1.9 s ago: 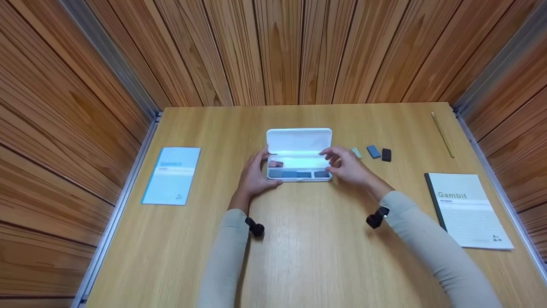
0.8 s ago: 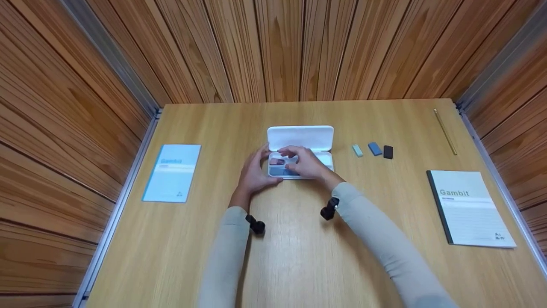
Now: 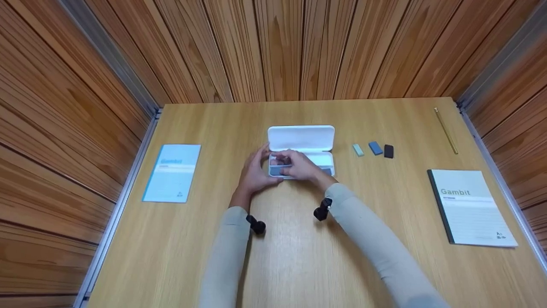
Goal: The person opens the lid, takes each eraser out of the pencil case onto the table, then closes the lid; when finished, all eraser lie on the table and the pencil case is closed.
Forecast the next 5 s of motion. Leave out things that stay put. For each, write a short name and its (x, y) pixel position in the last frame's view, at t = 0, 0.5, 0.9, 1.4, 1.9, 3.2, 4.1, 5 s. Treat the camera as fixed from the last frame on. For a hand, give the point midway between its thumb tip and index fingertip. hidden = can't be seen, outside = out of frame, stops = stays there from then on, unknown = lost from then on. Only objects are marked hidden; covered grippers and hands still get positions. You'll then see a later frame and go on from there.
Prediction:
pink eraser: (280, 160) (279, 160) (281, 157) (284, 155) (299, 156) (363, 153) (372, 159) (369, 160)
right hand: (280, 164) (280, 164) (285, 159) (287, 156) (302, 157) (366, 153) (377, 159) (375, 158)

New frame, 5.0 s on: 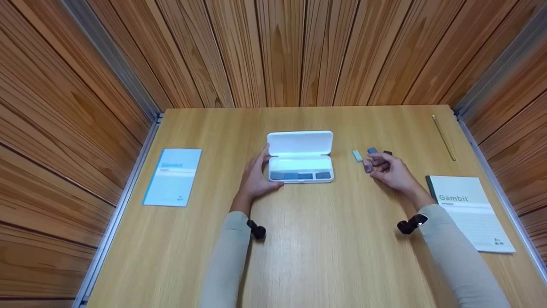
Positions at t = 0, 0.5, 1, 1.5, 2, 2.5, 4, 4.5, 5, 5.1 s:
gray-blue eraser: (323, 175) (323, 175) (323, 175) (323, 175) (323, 175) (322, 175) (327, 170) (332, 162) (341, 159) (345, 159)
right hand: (374, 164) (367, 163) (347, 169) (331, 173) (327, 175) (322, 177) (327, 171) (332, 163) (343, 161) (346, 161)

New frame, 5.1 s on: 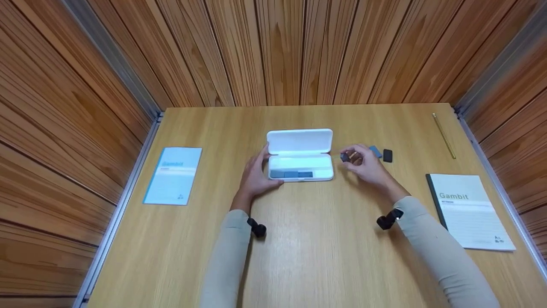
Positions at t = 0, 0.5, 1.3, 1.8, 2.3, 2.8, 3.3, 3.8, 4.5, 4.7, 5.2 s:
gray-blue eraser: (344, 157) (362, 160) (383, 167) stops
right hand: (346, 159) (364, 160) (383, 168) (383, 168) (381, 164) (364, 163) (339, 166) (323, 164) (312, 170) (310, 173) (308, 175)

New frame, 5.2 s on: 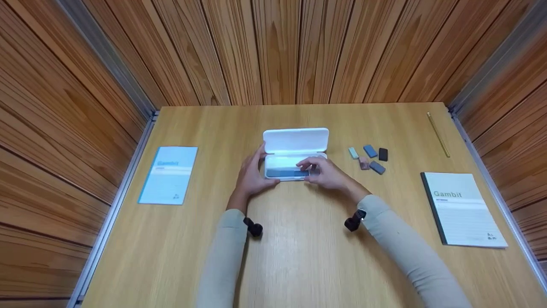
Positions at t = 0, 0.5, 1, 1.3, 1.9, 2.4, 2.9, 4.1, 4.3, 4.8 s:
dark blue eraser: (301, 174) (301, 174) (301, 173) (302, 173) (303, 168) (304, 164) (317, 157) (336, 155) stops
right hand: (304, 174) (301, 174) (301, 177) (302, 177) (308, 167) (309, 164) (323, 157) (343, 155) stops

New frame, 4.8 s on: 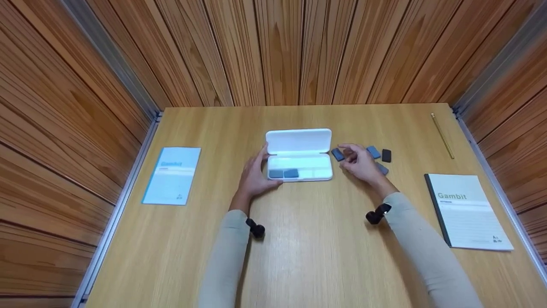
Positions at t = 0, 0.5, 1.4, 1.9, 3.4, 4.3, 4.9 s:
blue eraser: (291, 174) (291, 174) (291, 174) (291, 174) (290, 173) (289, 173) (300, 166)
right hand: (344, 155) (337, 160) (308, 166) (302, 175) (296, 176) (296, 174) (306, 165)

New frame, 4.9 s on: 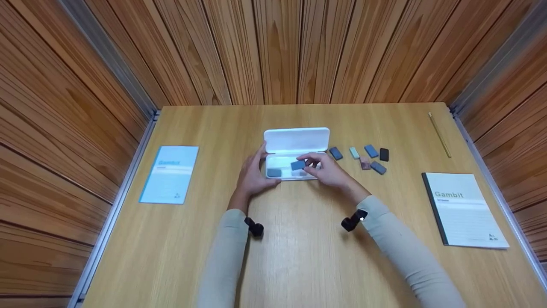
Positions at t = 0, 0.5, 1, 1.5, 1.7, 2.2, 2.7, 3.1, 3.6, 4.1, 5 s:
blue eraser: (298, 165) (317, 162) (340, 165) stops
right hand: (304, 164) (324, 161) (346, 163) (349, 164) (350, 164) (344, 161) (324, 162) (307, 165) (291, 167) (284, 172) (282, 174)

